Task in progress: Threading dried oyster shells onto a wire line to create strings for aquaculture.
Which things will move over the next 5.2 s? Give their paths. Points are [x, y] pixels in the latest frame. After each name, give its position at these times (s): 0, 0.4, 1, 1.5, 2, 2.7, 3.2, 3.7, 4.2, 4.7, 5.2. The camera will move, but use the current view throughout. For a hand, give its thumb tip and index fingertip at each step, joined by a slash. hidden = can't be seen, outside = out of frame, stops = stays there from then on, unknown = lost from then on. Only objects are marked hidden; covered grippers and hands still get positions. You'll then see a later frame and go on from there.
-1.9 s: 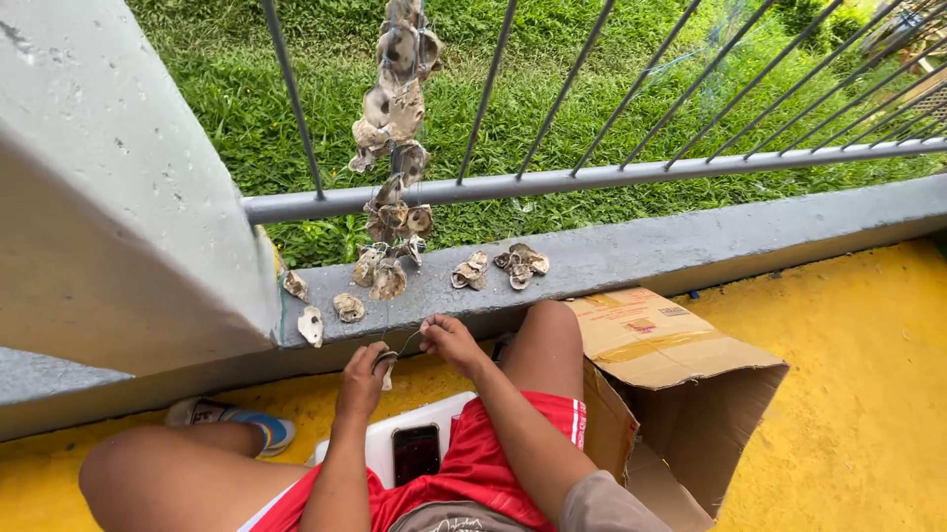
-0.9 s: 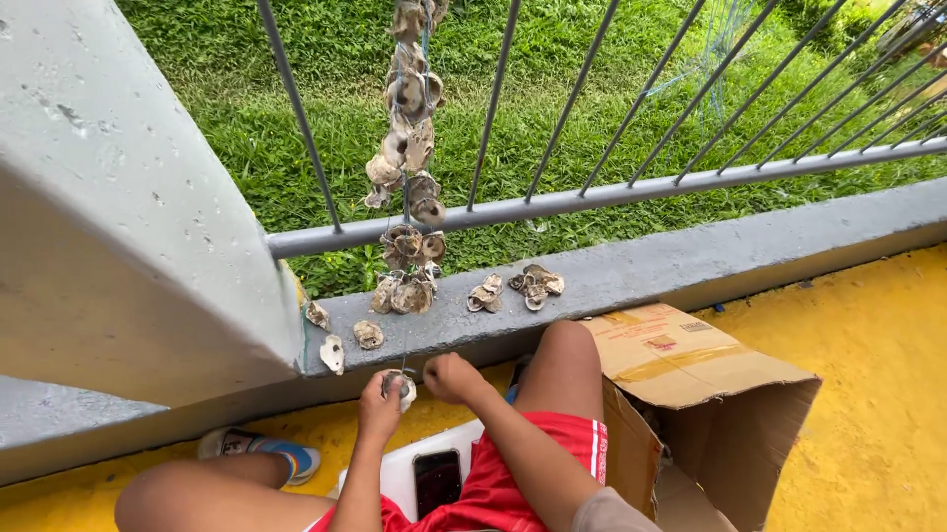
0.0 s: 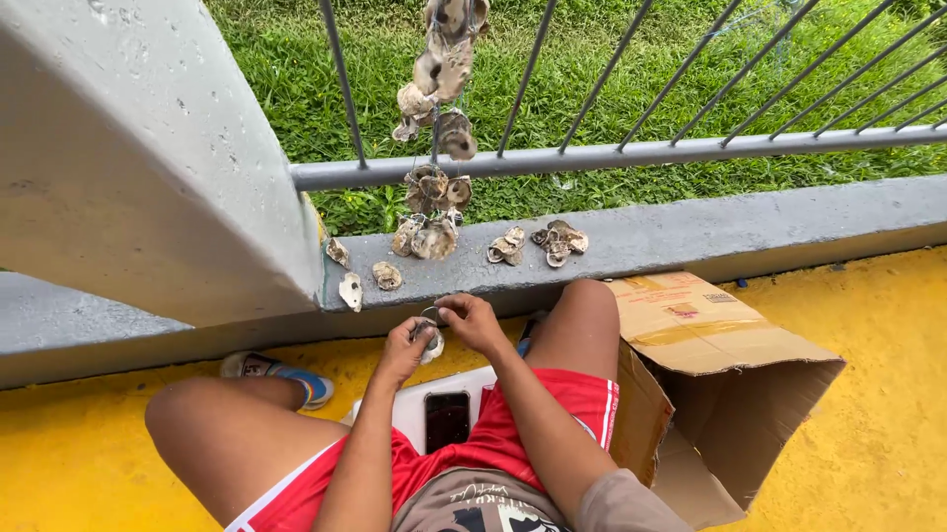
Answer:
small white oyster shell: [429, 343] [431, 343] [430, 343] [423, 349] [416, 375] [407, 362] [408, 325] [411, 328] stops
line strung with oyster shells: [454, 139] [458, 145] [467, 146] [472, 163] [458, 145] [459, 165] [459, 140] [450, 171] [453, 178] [457, 175] [463, 178]
left hand: [433, 329]/[435, 328] [435, 330]/[433, 319] [432, 329]/[432, 325] [421, 332]/[423, 323] [419, 358]/[421, 348] [411, 346]/[413, 337] [406, 312]/[404, 302] [406, 314]/[404, 301] [404, 315]/[404, 302] [413, 317]/[411, 307] [416, 317]/[411, 310]
right hand: [443, 313]/[440, 306] [445, 311]/[443, 300] [437, 321]/[438, 313] [438, 327]/[436, 332] [439, 346]/[434, 351] [425, 337]/[422, 337] [424, 321]/[424, 317] [414, 303]/[413, 298] [411, 310]/[409, 305] [413, 299]/[412, 294] [415, 301]/[414, 294]

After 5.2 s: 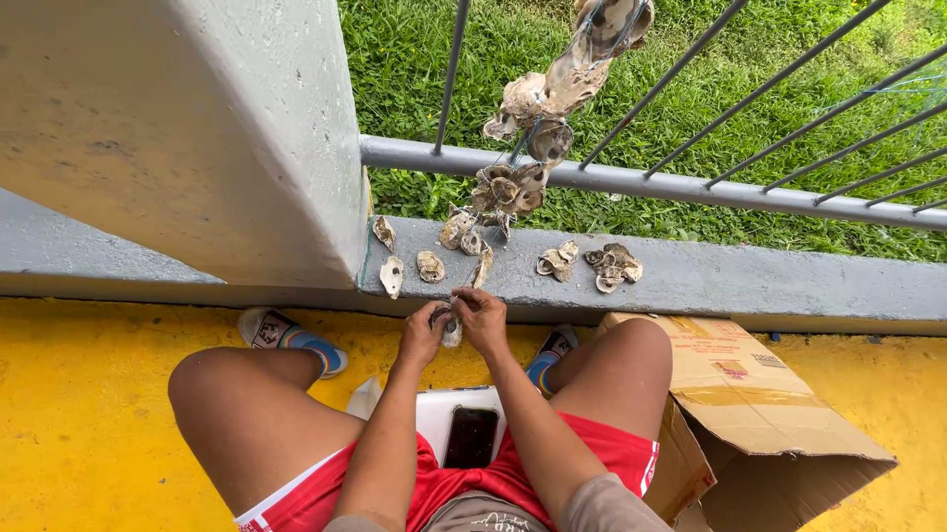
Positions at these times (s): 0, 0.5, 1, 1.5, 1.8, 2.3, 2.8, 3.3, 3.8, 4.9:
line strung with oyster shells: [530, 177] [543, 149] [534, 172] [540, 175] [543, 153] [543, 178] [533, 172] [551, 141] [535, 182] [532, 178]
right hand: [454, 298]/[454, 290] [455, 303]/[450, 297] [461, 303]/[454, 298] [459, 305]/[457, 297] [459, 302]/[457, 298] [458, 310]/[456, 301] [460, 312]/[459, 310] [468, 324]/[467, 320] [472, 333]/[470, 336] [460, 322]/[459, 325]

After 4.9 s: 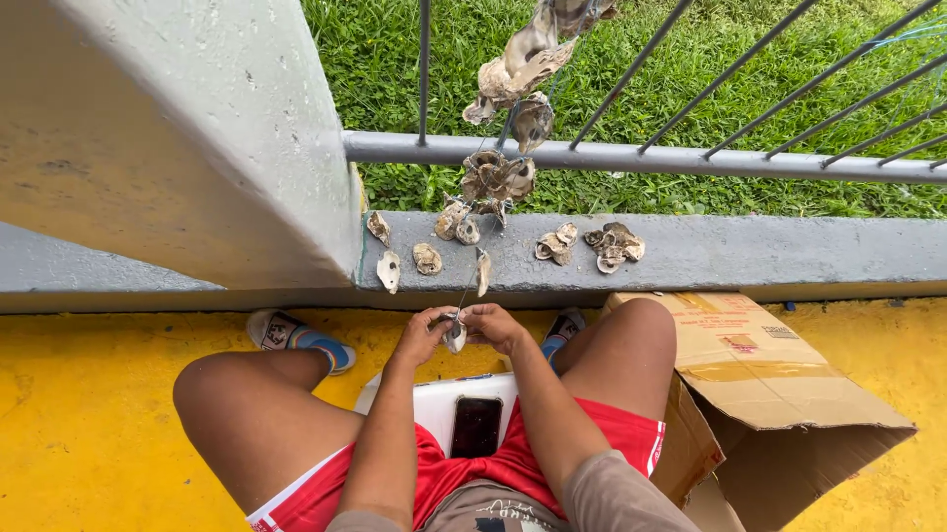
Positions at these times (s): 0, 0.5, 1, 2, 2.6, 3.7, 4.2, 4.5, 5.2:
line strung with oyster shells: [522, 166] [517, 174] [522, 153] [530, 128] [527, 121] [533, 122] [537, 130] [541, 119] [549, 134]
right hand: [459, 315]/[457, 319] [454, 324]/[455, 329] [455, 326]/[453, 333] [456, 320]/[453, 323] [454, 319]/[446, 309] [466, 320]/[462, 323] [472, 330]/[478, 326] [464, 318]/[463, 318] [469, 318]/[470, 321]

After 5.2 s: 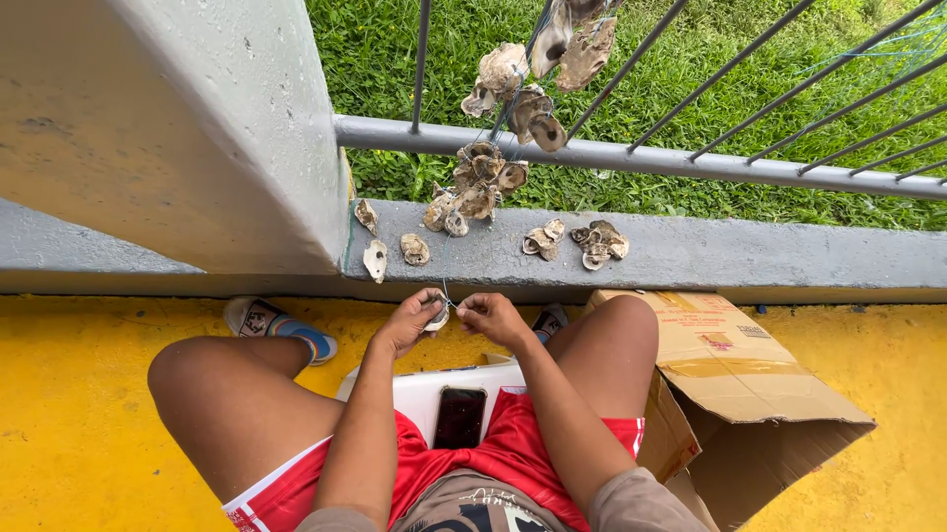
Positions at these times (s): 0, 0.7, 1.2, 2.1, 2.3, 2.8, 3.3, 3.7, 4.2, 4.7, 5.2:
small white oyster shell: [436, 315] [437, 319] [442, 326] [454, 322] stops
line strung with oyster shells: [545, 130] [532, 121] [532, 138] [536, 125] [531, 143] [519, 131] [541, 147] [516, 139] [521, 158] [520, 161] [525, 154]
right hand: [458, 311]/[459, 314] [453, 310]/[451, 305] [463, 320]/[471, 323] [468, 313]/[472, 320] [469, 321]/[473, 329] [474, 283]/[477, 279] [469, 289]/[466, 289] [464, 290]/[461, 291] [465, 298]/[460, 305] stops

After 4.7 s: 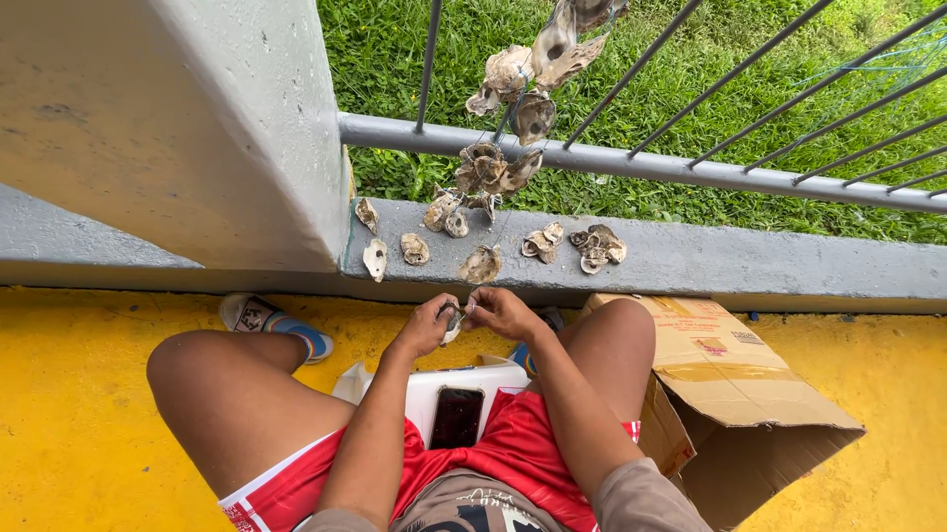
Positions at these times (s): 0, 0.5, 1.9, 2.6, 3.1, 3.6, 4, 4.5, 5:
line strung with oyster shells: [522, 167] [527, 160] [540, 153] [551, 144] [527, 141] [563, 138] [529, 120] [534, 122] [566, 162]
left hand: [453, 310]/[455, 304] [450, 310]/[453, 303] [472, 317]/[465, 308] [467, 311]/[468, 307] [460, 307]/[459, 296] [464, 299]/[467, 300] [460, 292]/[463, 294] [460, 297]/[456, 292] [454, 292]/[450, 286]
right hand: [469, 309]/[471, 311] [466, 307]/[464, 310] [478, 327]/[476, 316] [462, 314]/[453, 303] [458, 308]/[448, 291] [471, 298]/[465, 286] [470, 301]/[467, 298] [461, 298]/[452, 283] [464, 291]/[464, 286]

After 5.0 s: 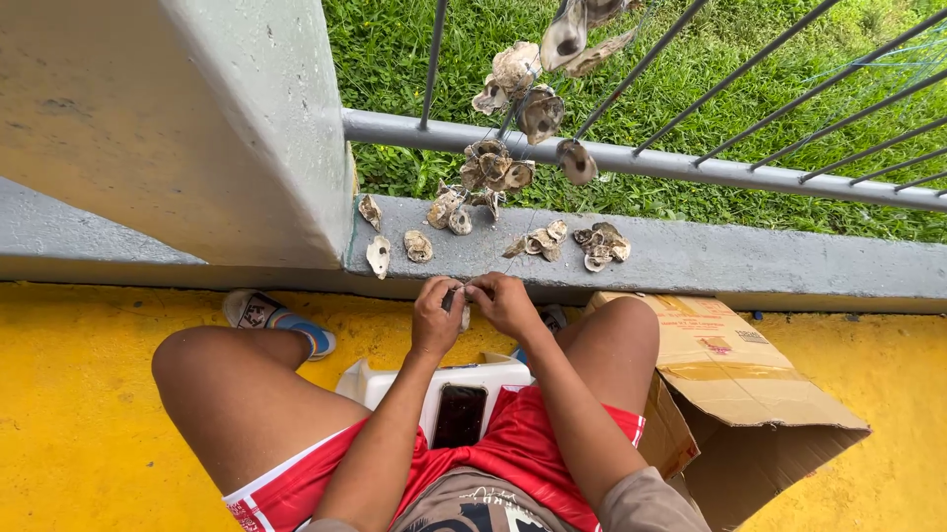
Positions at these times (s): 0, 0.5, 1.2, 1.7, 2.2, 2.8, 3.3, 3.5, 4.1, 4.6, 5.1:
small white oyster shell: [463, 310] [471, 299] [484, 295] [469, 302] [453, 309] [465, 237] stops
line strung with oyster shells: [574, 160] [575, 152] [590, 168] [547, 157] [544, 189] [535, 123] stops
left hand: [462, 290]/[457, 284] [467, 295]/[463, 286] [480, 323]/[474, 322] [466, 307]/[464, 298] [449, 303]/[445, 304] [429, 341]/[420, 338] [428, 344]/[420, 344] [426, 347]/[419, 345] [421, 355]/[416, 352] [421, 355]/[416, 355] [424, 353]/[416, 341]
right hand: [471, 289]/[471, 284] [475, 285]/[477, 291] [494, 276]/[493, 273] [471, 304]/[473, 303] [454, 329]/[446, 310] [448, 376]/[446, 361] [471, 358]/[479, 348] [521, 375]/[534, 379] unknown

